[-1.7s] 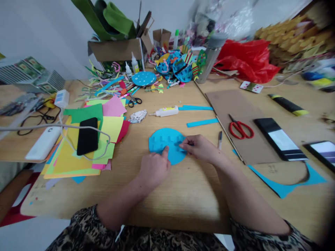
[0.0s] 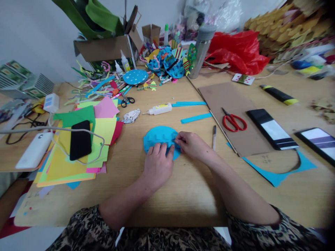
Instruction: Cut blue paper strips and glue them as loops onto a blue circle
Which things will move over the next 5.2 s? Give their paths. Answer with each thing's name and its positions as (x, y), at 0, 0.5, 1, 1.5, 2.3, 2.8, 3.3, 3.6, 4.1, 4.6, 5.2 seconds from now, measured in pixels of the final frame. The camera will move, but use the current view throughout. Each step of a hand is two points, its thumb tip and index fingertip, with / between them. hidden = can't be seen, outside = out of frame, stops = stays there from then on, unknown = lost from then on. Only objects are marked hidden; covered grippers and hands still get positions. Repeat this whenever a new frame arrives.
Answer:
looped blue paper strip: (169, 145) (169, 145) (168, 146) (168, 145) (169, 145) (171, 144) (172, 143) (174, 144) (180, 144) (176, 144) (176, 145)
left hand: (171, 157)/(174, 146) (172, 157)/(173, 146) (171, 157)/(173, 147) (173, 157)/(173, 147) (173, 157)/(173, 146) (174, 157)/(173, 147) (177, 158)/(174, 147) (178, 157)/(174, 147) (177, 147)/(174, 147) (178, 153)/(179, 144) (181, 157)/(181, 146)
right hand: (176, 141)/(176, 144) (176, 141)/(176, 145) (176, 141)/(175, 145) (176, 141)/(175, 145) (176, 141)/(175, 144) (181, 141)/(183, 142) (185, 145)/(183, 140) (184, 146)/(183, 141) (184, 145)/(182, 139) stops

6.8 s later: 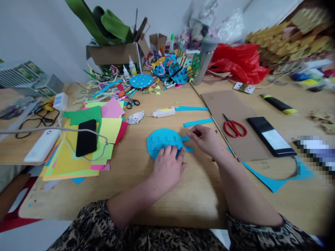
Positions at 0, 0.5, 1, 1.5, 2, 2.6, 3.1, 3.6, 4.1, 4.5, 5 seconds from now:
looped blue paper strip: (178, 149) (165, 146) stops
left hand: (185, 163)/(184, 149) (147, 152)/(150, 145) (143, 150)/(146, 144) (142, 149)/(146, 143) (142, 148)/(146, 143) (141, 151)/(144, 140) (142, 158)/(148, 140) (142, 158)/(147, 141) (141, 157)/(146, 140) (140, 155)/(144, 138) (140, 144)/(144, 128)
right hand: (188, 132)/(190, 135) (190, 156)/(181, 148) (187, 156)/(180, 148) (188, 156)/(180, 148) (187, 157)/(178, 148) (186, 157)/(178, 147) (186, 157)/(179, 147) (186, 157)/(180, 147) (191, 157)/(182, 147) (189, 155)/(181, 146) (190, 141)/(181, 137)

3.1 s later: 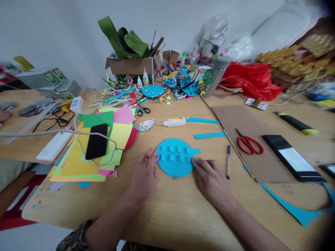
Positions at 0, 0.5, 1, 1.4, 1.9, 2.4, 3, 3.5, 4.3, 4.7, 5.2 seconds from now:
white glue bottle with yellow label: (174, 122) (174, 122) (174, 122) (174, 122) (174, 122) (174, 122) (174, 122) (174, 122) (174, 122) (173, 122) (203, 121)
left hand: (151, 167)/(159, 150) (151, 167)/(158, 150) (150, 166)/(157, 149) (150, 164)/(155, 146) (150, 153)/(156, 137) (152, 153)/(157, 138) (152, 155)/(160, 139) (156, 159)/(165, 141) (161, 165)/(172, 148) (157, 161)/(166, 141) (162, 157)/(164, 141)
right hand: (198, 171)/(190, 159) (198, 171)/(191, 160) (203, 171)/(194, 160) (202, 169)/(193, 158) (203, 155)/(193, 149) (198, 156)/(190, 151) (199, 156)/(189, 151) (189, 163)/(182, 163) (192, 159)/(182, 155) (176, 128)/(171, 116) (201, 124)/(201, 120)

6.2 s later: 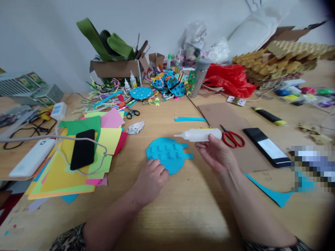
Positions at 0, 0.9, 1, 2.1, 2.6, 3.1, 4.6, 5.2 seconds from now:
white glue bottle with yellow label: (201, 135) (201, 140) (200, 140) (195, 148) (201, 149) (198, 151) (199, 144) (192, 149)
left hand: (167, 175)/(166, 177) (157, 170)/(146, 173) (157, 169)/(144, 171) (141, 144)/(142, 139) (143, 144)/(145, 140) (140, 142)/(140, 136) (171, 180)/(170, 172) (169, 179)/(168, 172)
right hand: (206, 135)/(207, 135) (208, 132)/(206, 135) (207, 132)/(205, 134) (198, 138)/(197, 140) (205, 137)/(200, 139) (203, 141)/(195, 143) (194, 143)/(196, 144) (184, 149)/(189, 147)

